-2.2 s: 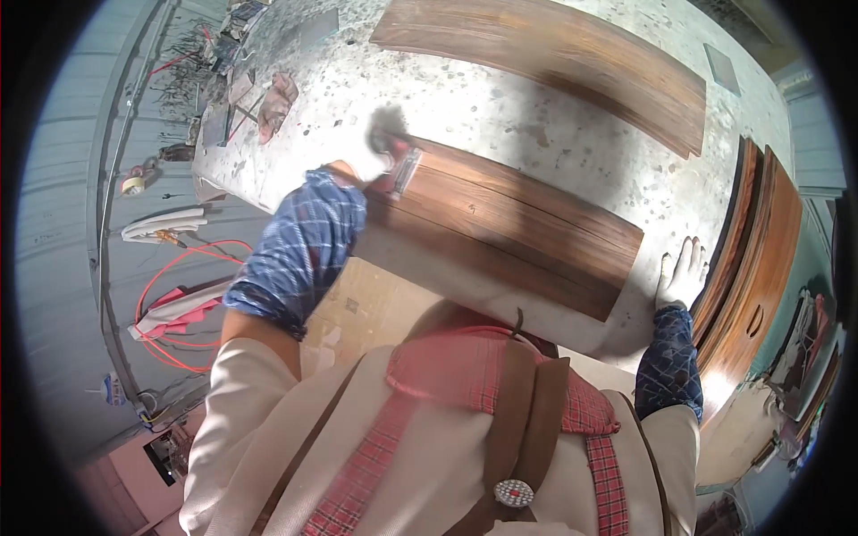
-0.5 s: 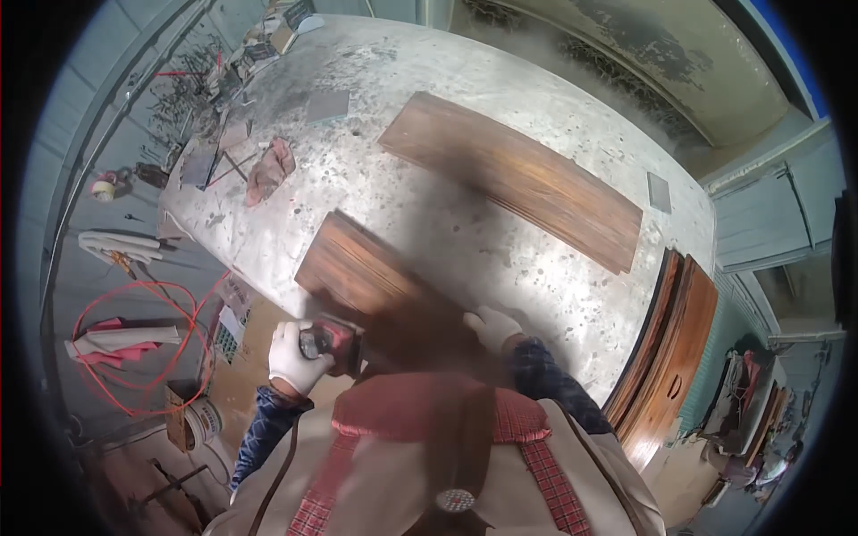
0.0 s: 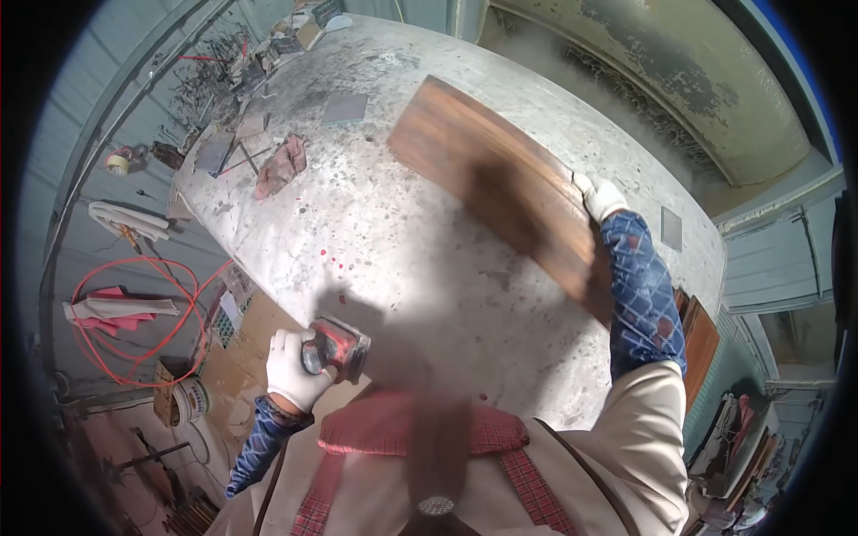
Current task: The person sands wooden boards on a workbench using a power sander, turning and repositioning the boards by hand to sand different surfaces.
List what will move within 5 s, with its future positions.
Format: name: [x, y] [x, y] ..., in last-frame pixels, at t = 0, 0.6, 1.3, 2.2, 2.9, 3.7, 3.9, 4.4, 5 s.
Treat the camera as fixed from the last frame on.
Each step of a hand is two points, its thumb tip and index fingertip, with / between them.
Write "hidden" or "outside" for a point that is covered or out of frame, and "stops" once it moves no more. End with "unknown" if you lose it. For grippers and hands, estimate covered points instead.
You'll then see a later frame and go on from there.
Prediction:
red and black power sander: [334, 350] [365, 345] [355, 362] [381, 289] [430, 304] [302, 275] [374, 305] [314, 264] [519, 339]
brown wooden board: [516, 184] [535, 189] stops
brown wooden board with round recessed handle: [700, 355] [700, 355] [652, 418] [415, 329] [424, 325] stops
left hand: [325, 369]/[309, 339] [352, 362]/[347, 330] [341, 374]/[340, 341] [389, 286]/[378, 264] [432, 303]/[429, 283] [328, 280]/[320, 274] [375, 308]/[374, 295] [328, 242]/[330, 241] [519, 342]/[520, 319]
right hand: [570, 184]/[578, 177] [564, 267]/[573, 233] [611, 412]/[655, 403] [513, 343]/[537, 322] [558, 361]/[578, 351] [563, 358]/[583, 346] [567, 359]/[587, 346] [564, 357]/[584, 348] [561, 353]/[579, 338]

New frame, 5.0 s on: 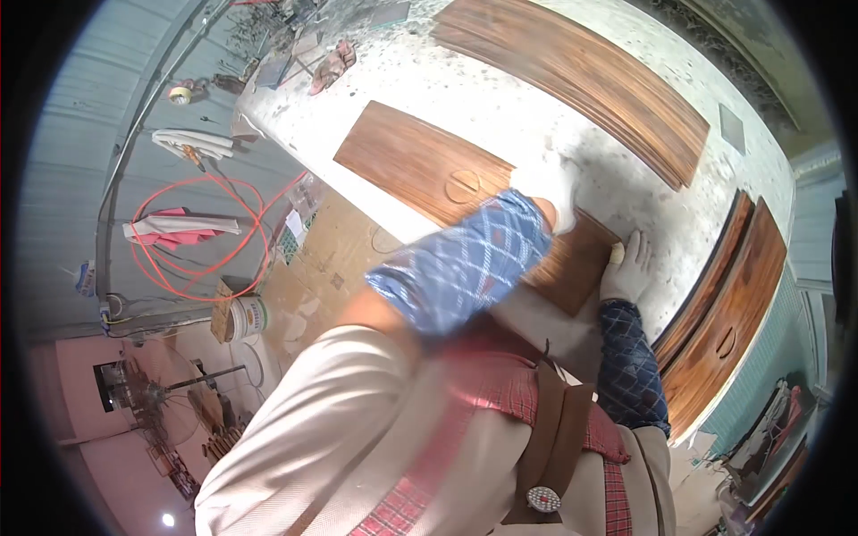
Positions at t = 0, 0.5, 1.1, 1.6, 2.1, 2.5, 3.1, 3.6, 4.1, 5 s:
red and black power sander: [563, 198] [502, 180] [585, 278] [512, 210] [487, 225] [368, 154] [529, 251] [498, 161] [543, 187] [480, 141]
brown wooden board with round recessed handle: [472, 190] [478, 199] [478, 199] [478, 199] [478, 199] [478, 199] [478, 199] [478, 199] [478, 199] [508, 176]
left hand: [562, 199]/[564, 177] [517, 177]/[493, 155] [590, 282]/[584, 257] [515, 210]/[497, 194] [494, 231]/[482, 213] [358, 149]/[351, 141] [524, 253]/[524, 232] [517, 160]/[490, 132] [554, 210]/[554, 176] [484, 152]/[483, 150]
right hand: [618, 245]/[638, 232] [633, 264]/[657, 249] [636, 262]/[658, 245] [634, 262]/[657, 246] [645, 266]/[666, 252] [650, 274]/[670, 259] [641, 270]/[664, 255] [636, 266]/[659, 253] [648, 272]/[668, 255] [499, 228]/[508, 192]

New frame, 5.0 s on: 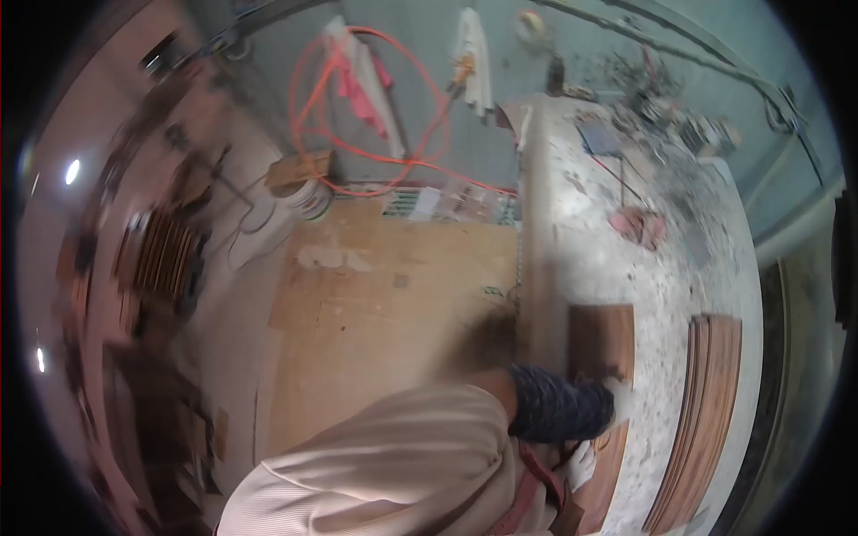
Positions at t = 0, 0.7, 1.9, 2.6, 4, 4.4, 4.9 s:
red and black power sander: [621, 402] [467, 351] [629, 313] [651, 374] [598, 530] [597, 462] [588, 445]
brown wooden board with round recessed handle: [603, 435] [625, 405] [594, 424] [590, 415] [604, 470] [604, 470] [600, 462]
left hand: [614, 412]/[614, 407] [463, 353]/[453, 339] [636, 310]/[646, 289] [647, 385]/[658, 370] [595, 533]/[616, 520] [600, 467]/[616, 445] [594, 444]/[607, 421]
right hand: [558, 446]/[589, 438] [631, 435]/[637, 409] [577, 501]/[603, 502] [576, 507]/[603, 504] outside [573, 528]/[586, 532] [577, 518]/[594, 522]

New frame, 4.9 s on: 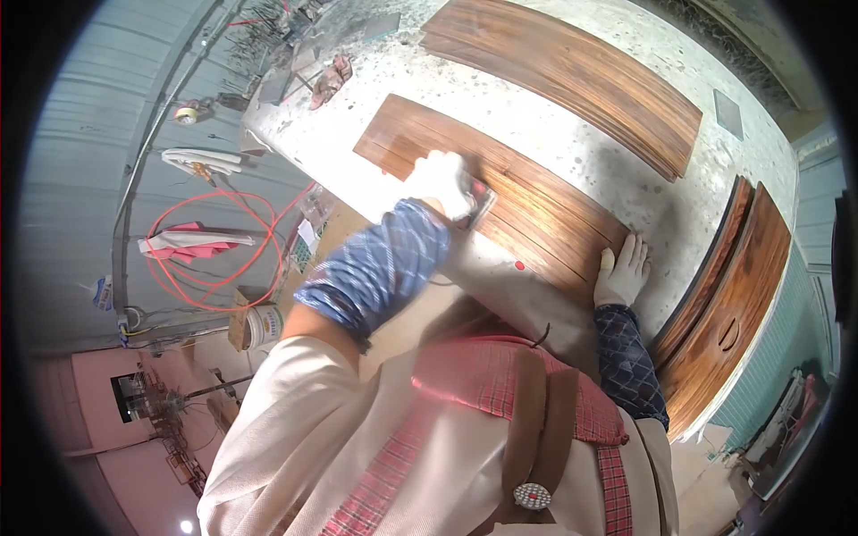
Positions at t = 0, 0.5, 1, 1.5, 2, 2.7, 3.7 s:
red and black power sander: [471, 198] [405, 135] [601, 222] [428, 163] [424, 113] [638, 240] [352, 143]
brown wooden board with round recessed handle: [496, 194] [500, 190] [494, 185] [479, 173] [485, 181] [497, 182] [471, 167]
left hand: [470, 193]/[454, 169] [407, 127]/[399, 113] [598, 242]/[599, 215] [425, 158]/[417, 146] [420, 113]/[417, 90] [625, 264]/[636, 249] [336, 144]/[328, 132]
right hand: [606, 251]/[632, 235] [611, 257]/[638, 240] [617, 254]/[634, 238] [581, 220]/[603, 202] [581, 225]/[602, 201] [610, 327]/[634, 320] [509, 192]/[533, 152]

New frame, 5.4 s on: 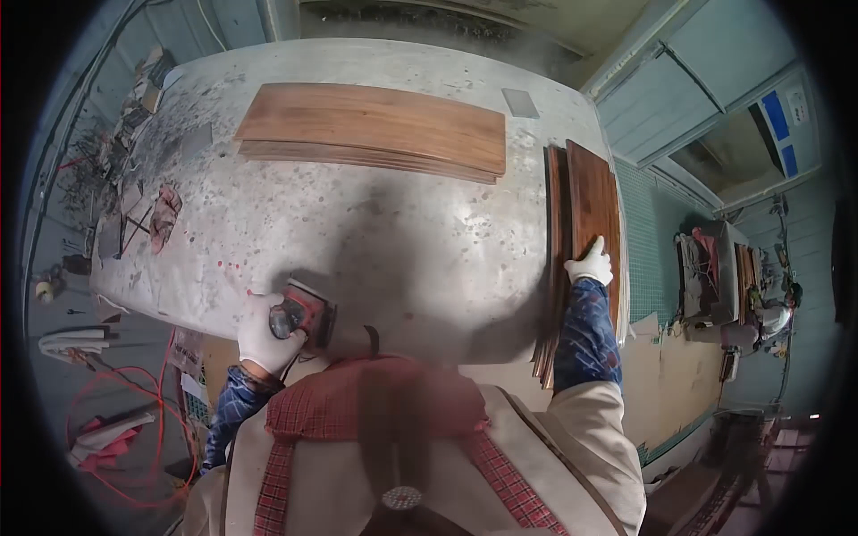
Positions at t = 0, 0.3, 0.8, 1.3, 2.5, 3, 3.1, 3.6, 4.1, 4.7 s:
red and black power sander: [302, 316] [263, 336] [229, 301] [239, 250] [224, 265] [316, 268] [279, 266] [255, 257] [437, 252] [353, 284]
brown wooden board with round recessed handle: [594, 234] [513, 232] [334, 281] [336, 281] [336, 284] [323, 284] [329, 282] [340, 283] stops
left hand: [294, 332]/[279, 300] [260, 351]/[241, 326] [225, 317]/[205, 293] [236, 238]/[230, 230] [224, 266]/[211, 247] [306, 265]/[302, 254] [279, 268]/[274, 255] [249, 246]/[238, 230] [444, 257]/[429, 234] [354, 281]/[333, 269]
right hand: [569, 263]/[605, 238] [515, 310]/[533, 265] [333, 323]/[321, 287] [424, 268]/[431, 239] [428, 270]/[434, 242] [437, 270]/[434, 241] [437, 269]/[435, 241] [425, 265]/[431, 238] [488, 249]/[499, 228] [487, 252]/[498, 230]

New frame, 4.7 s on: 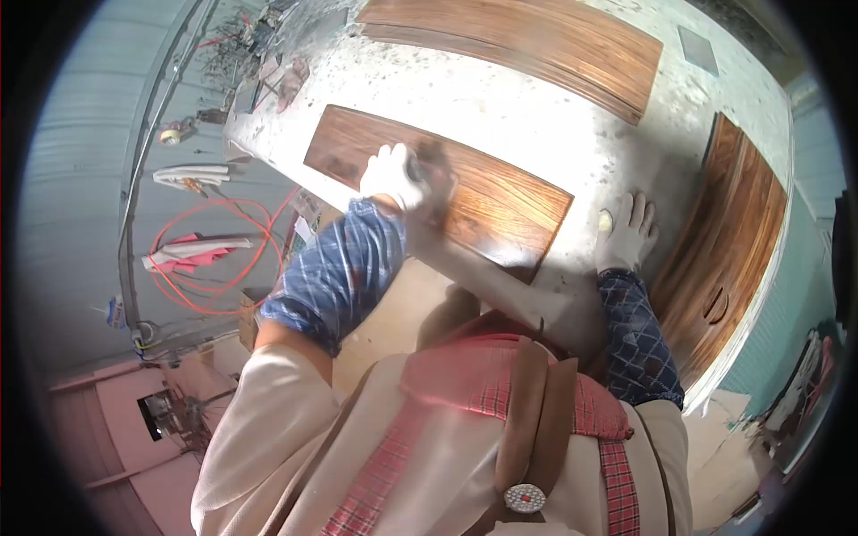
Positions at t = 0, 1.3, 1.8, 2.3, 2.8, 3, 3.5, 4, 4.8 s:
red and black power sander: [429, 181] [436, 186] [466, 215] [325, 153] [392, 188] [476, 223] [398, 134] [441, 140] [382, 173]
left hand: [429, 178]/[413, 159] [434, 192]/[424, 170] [465, 214]/[456, 194] [320, 146]/[313, 136] [387, 187]/[379, 174] [472, 226]/[474, 213] [391, 125]/[378, 109] [441, 130]/[434, 111] [384, 168]/[374, 158]
right hand: [607, 212]/[630, 193] [608, 213]/[631, 193] [619, 216]/[640, 196] [630, 224]/[649, 203] [624, 220]/[644, 199] [618, 219]/[641, 199] [617, 222]/[640, 200] [618, 221]/[641, 198] [626, 220]/[650, 202]

